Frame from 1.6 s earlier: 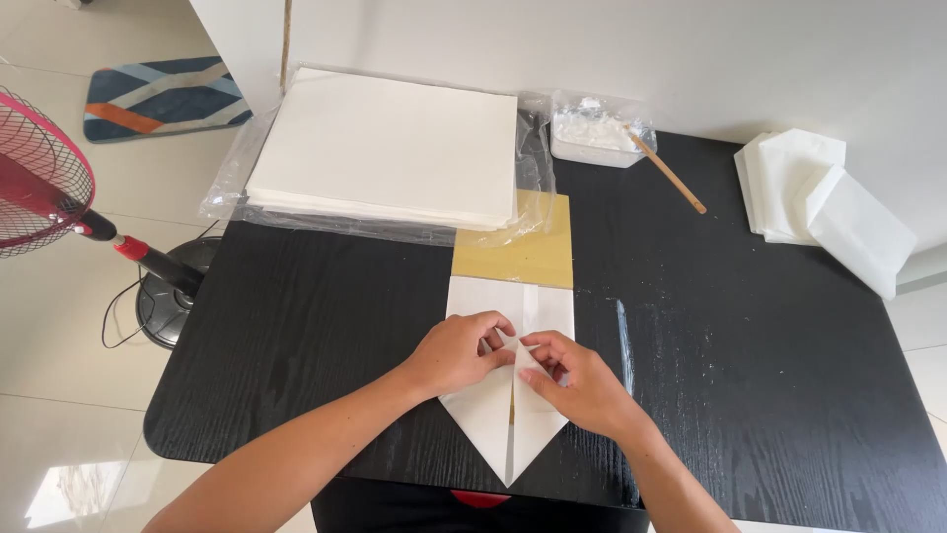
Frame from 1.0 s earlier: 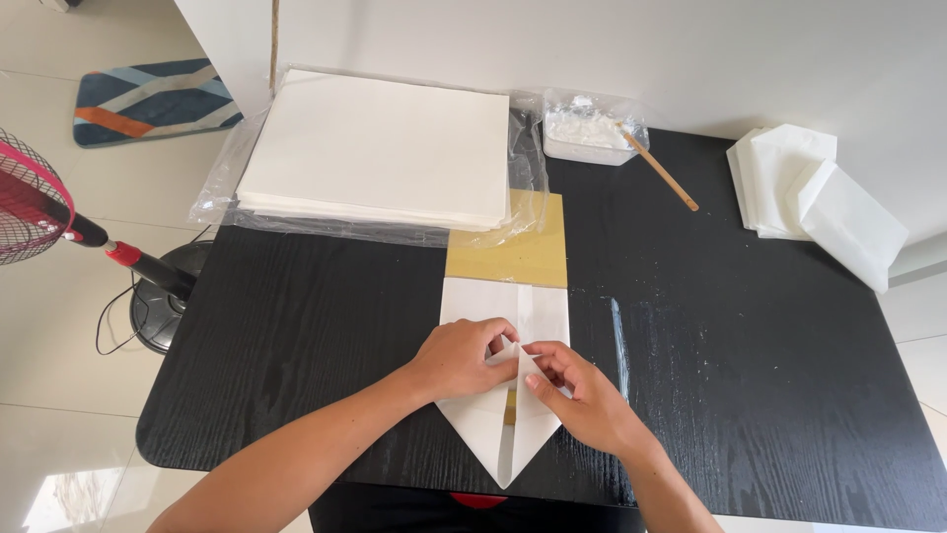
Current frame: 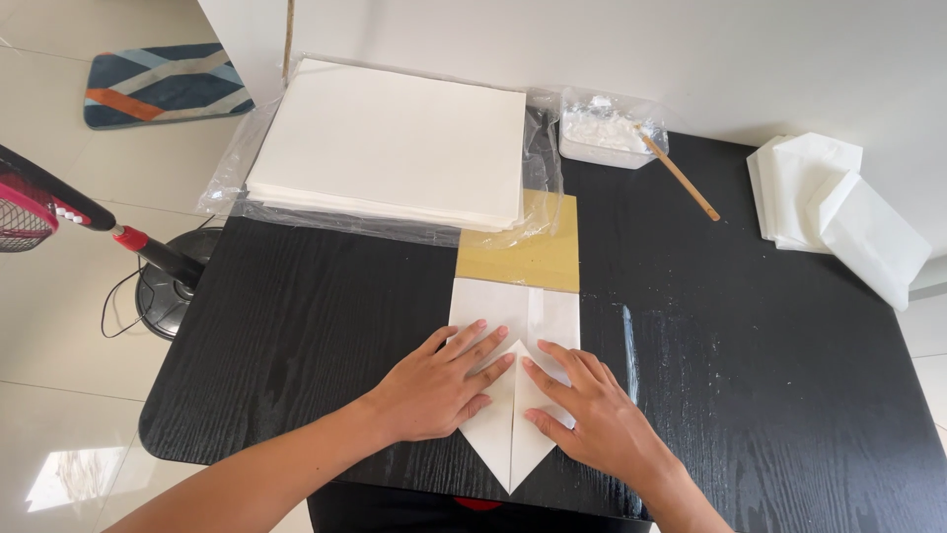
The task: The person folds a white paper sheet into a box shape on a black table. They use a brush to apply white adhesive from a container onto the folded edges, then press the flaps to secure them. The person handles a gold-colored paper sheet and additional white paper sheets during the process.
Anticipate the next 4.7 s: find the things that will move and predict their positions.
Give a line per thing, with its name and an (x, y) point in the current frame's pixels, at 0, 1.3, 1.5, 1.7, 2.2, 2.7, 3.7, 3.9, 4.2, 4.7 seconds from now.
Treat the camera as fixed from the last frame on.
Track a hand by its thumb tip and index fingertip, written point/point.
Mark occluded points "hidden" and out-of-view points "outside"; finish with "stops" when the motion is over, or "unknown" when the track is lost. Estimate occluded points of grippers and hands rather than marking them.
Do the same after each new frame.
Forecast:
left hand: (492, 401)/(512, 356) (496, 393)/(507, 367) (491, 408)/(509, 367) (503, 414)/(515, 360) (505, 411)/(515, 345) (505, 470)/(515, 342) (510, 495)/(514, 339) (508, 493)/(517, 342) (480, 446)/(487, 361) (463, 422)/(469, 381)
right hand: (531, 415)/(524, 365) (530, 363)/(534, 347) (538, 385)/(538, 357) (531, 424)/(524, 374) (529, 426)/(528, 361) (513, 497)/(520, 358) (507, 503)/(514, 343) (510, 505)/(519, 348) (553, 452)/(553, 363) (562, 440)/(556, 380)

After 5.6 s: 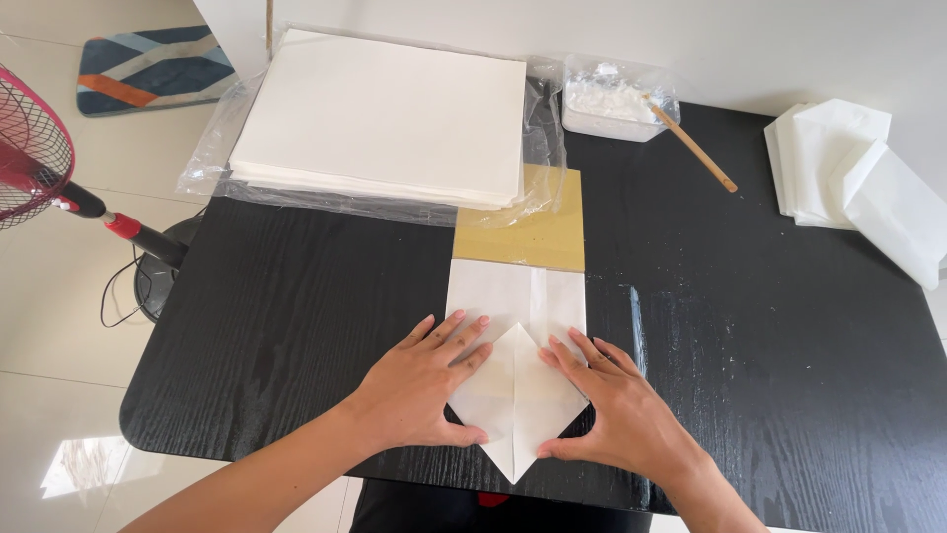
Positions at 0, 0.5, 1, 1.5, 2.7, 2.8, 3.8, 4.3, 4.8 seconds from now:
folded white paper bag: (516, 361) (515, 360) (516, 362) (516, 362) (515, 366) (514, 367) (514, 360) (507, 407) (506, 406)
gold-colored sheet: (519, 224) (519, 224) (519, 224) (519, 224) (519, 224) (519, 224) (519, 224) (517, 262) (517, 263)
left hand: (487, 440)/(488, 347) (514, 478)/(498, 338) (516, 478)/(499, 338) (513, 487)/(508, 330) (490, 358)/(490, 361) (490, 371)/(489, 375) (500, 505)/(510, 387) (476, 490)/(501, 446) (483, 510)/(469, 504)
right hand: (538, 455)/(544, 348) (512, 475)/(543, 343) (516, 470)/(540, 342) (511, 480)/(521, 330) (540, 375)/(538, 368) (543, 387)/(538, 377) (509, 481)/(511, 397) (522, 524)/(505, 493) (519, 510)/(511, 497)

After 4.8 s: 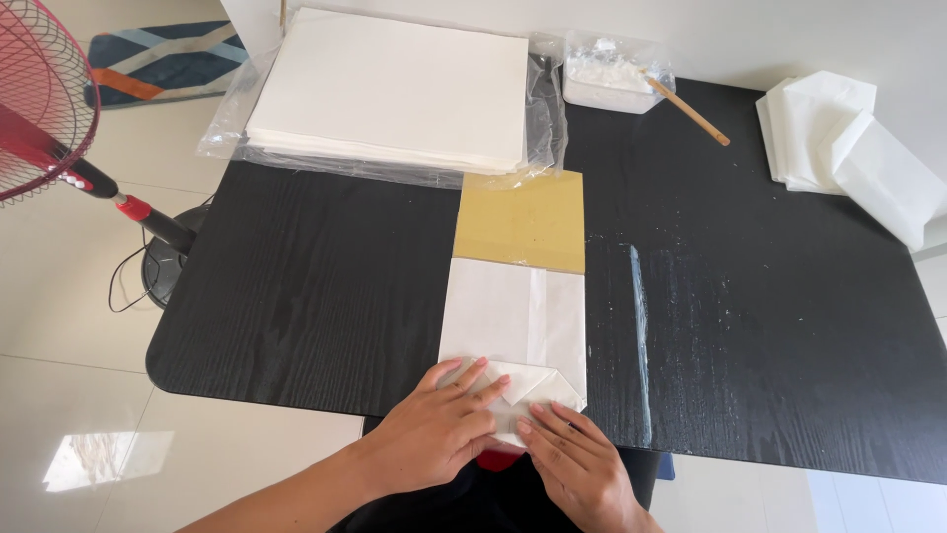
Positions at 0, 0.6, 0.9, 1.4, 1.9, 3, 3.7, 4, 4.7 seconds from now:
folded white paper bag: (513, 349) (514, 349) (517, 345) (516, 342) (515, 350) (515, 357) (516, 352) (514, 349) (515, 326)
left hand: (492, 445)/(479, 441) (510, 407)/(496, 407) (516, 401)/(511, 361) (506, 396)/(484, 383) (470, 436)/(492, 430) (482, 448)/(485, 447) (481, 436)/(488, 425) (483, 419)/(495, 389) (514, 372)/(487, 283)
right hand: (526, 445)/(520, 429) (527, 419)/(535, 390) (523, 404)/(537, 361) (521, 401)/(541, 373) (545, 447)/(543, 440) (528, 465)/(523, 462) (546, 446)/(549, 437) (540, 431)/(550, 402) (519, 374)/(556, 314)

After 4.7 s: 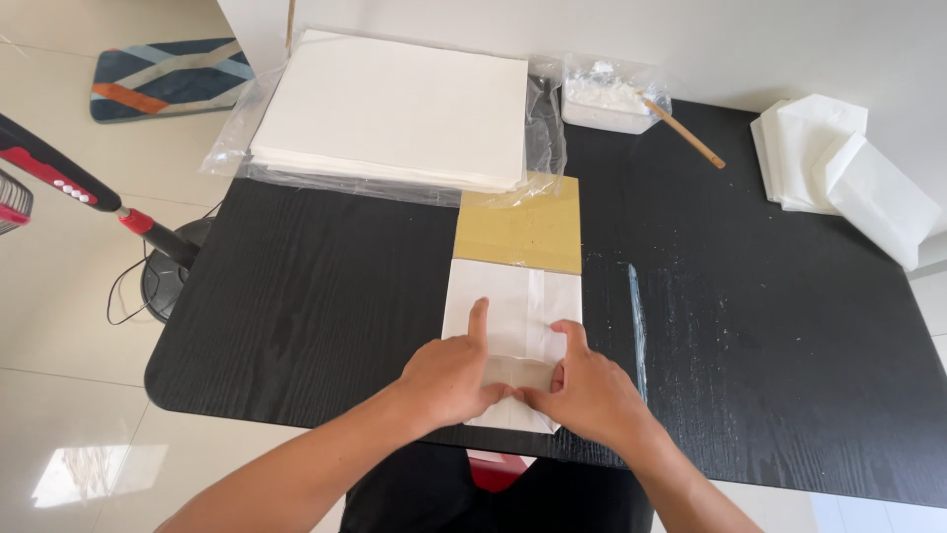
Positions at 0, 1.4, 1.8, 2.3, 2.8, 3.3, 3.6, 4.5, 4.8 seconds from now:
folded white paper bag: (512, 345) (521, 324) stops
gold-colored sheet: (518, 225) (519, 206) stops
wooden glue brush: (682, 132) (763, 90) (808, 82) (732, 178) (658, 226) (648, 242) (675, 244) (656, 241) (678, 243)
left hand: (511, 391)/(484, 302) (509, 353)/(496, 292) (500, 340)/(482, 331) (494, 334)/(474, 335) (491, 328)/(481, 333) (495, 329)/(485, 335) (495, 327)/(484, 333) (496, 323)/(468, 329) (499, 320)/(469, 329)
right hand: (515, 394)/(553, 333) (779, 85)/(749, 93) (874, 69)/(806, 102) (709, 191)/(705, 173) (632, 262)/(621, 263) (614, 271)/(608, 273) (644, 271)/(636, 271) (621, 274)/(613, 279) (638, 266)/(631, 268)

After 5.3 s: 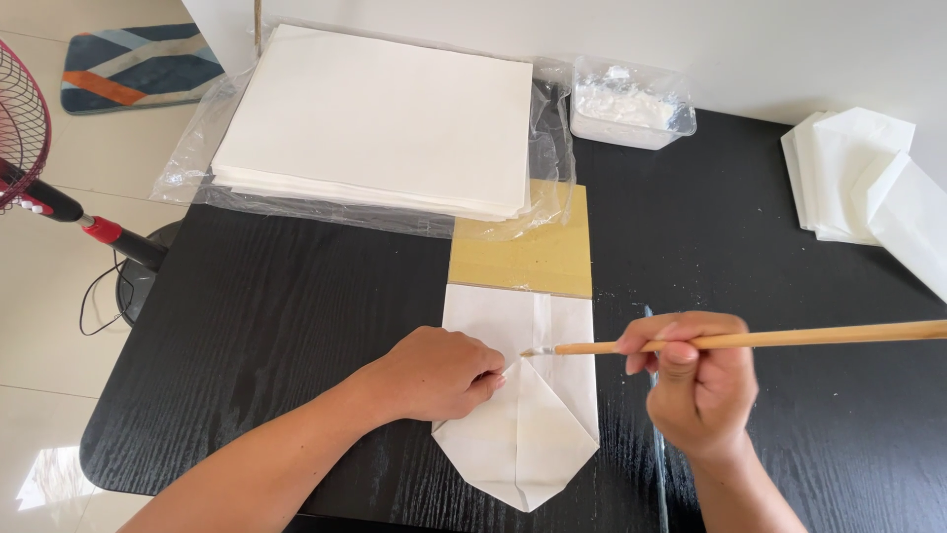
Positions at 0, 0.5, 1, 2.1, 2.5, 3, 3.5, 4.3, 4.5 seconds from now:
folded white paper bag: (518, 392) (518, 394) (517, 394) (519, 394) (518, 395) (518, 393) (520, 386) (518, 350) (519, 349)
wooden glue brush: (735, 341) (734, 334) (732, 326) (732, 322) (718, 320) (743, 321) (874, 128) (759, 31) (747, 34)
left hand: (497, 379)/(462, 388) (496, 379)/(462, 390) (496, 380)/(461, 389) (496, 378)/(462, 389) (496, 378)/(461, 387) (497, 376)/(462, 388) (490, 401)/(470, 396) stops
right hand: (682, 345)/(671, 341) (680, 341)/(671, 340) (673, 336)/(660, 335) (684, 340)/(670, 342) (666, 338)/(658, 346) (690, 335)/(679, 338) (834, 117)/(841, 114) (731, 44)/(729, 49) (720, 46)/(717, 49)

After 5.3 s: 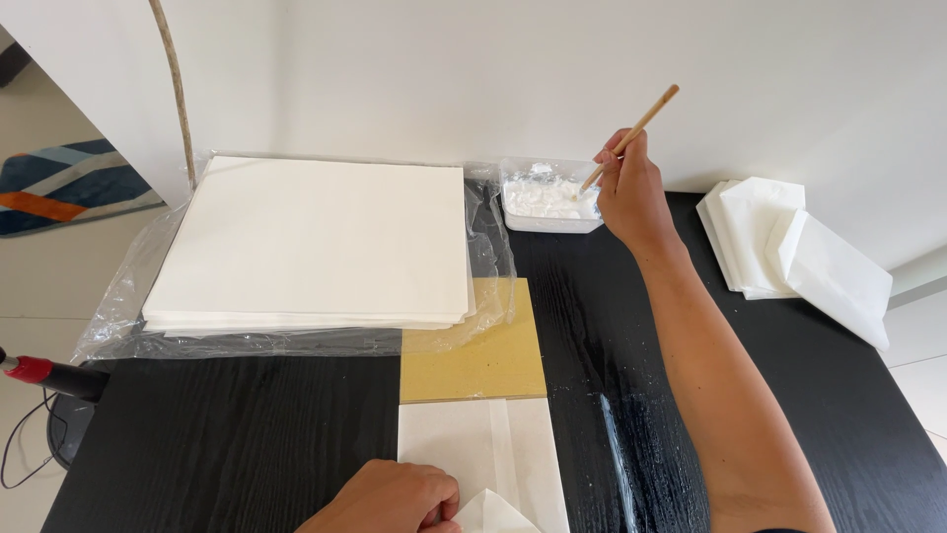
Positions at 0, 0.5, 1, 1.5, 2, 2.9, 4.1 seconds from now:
folded white paper bag: (482, 468) (482, 465) (481, 466) (482, 467) (482, 501) (484, 524) (484, 526)
wooden glue brush: (627, 141) (642, 142) (642, 133) (657, 149) (735, 191) (606, 417) (656, 443)
left hand: (460, 532)/(433, 532) outside/(439, 530) outside/(437, 531) outside/(436, 532) outside/(437, 531) outside/(439, 530) (446, 531)/outside
right hand: (609, 154)/(609, 154) (623, 155)/(622, 158) (623, 146)/(620, 148) (634, 156)/(632, 156) (722, 181)/(723, 188) (567, 442)/(573, 429) (596, 460)/(604, 446)

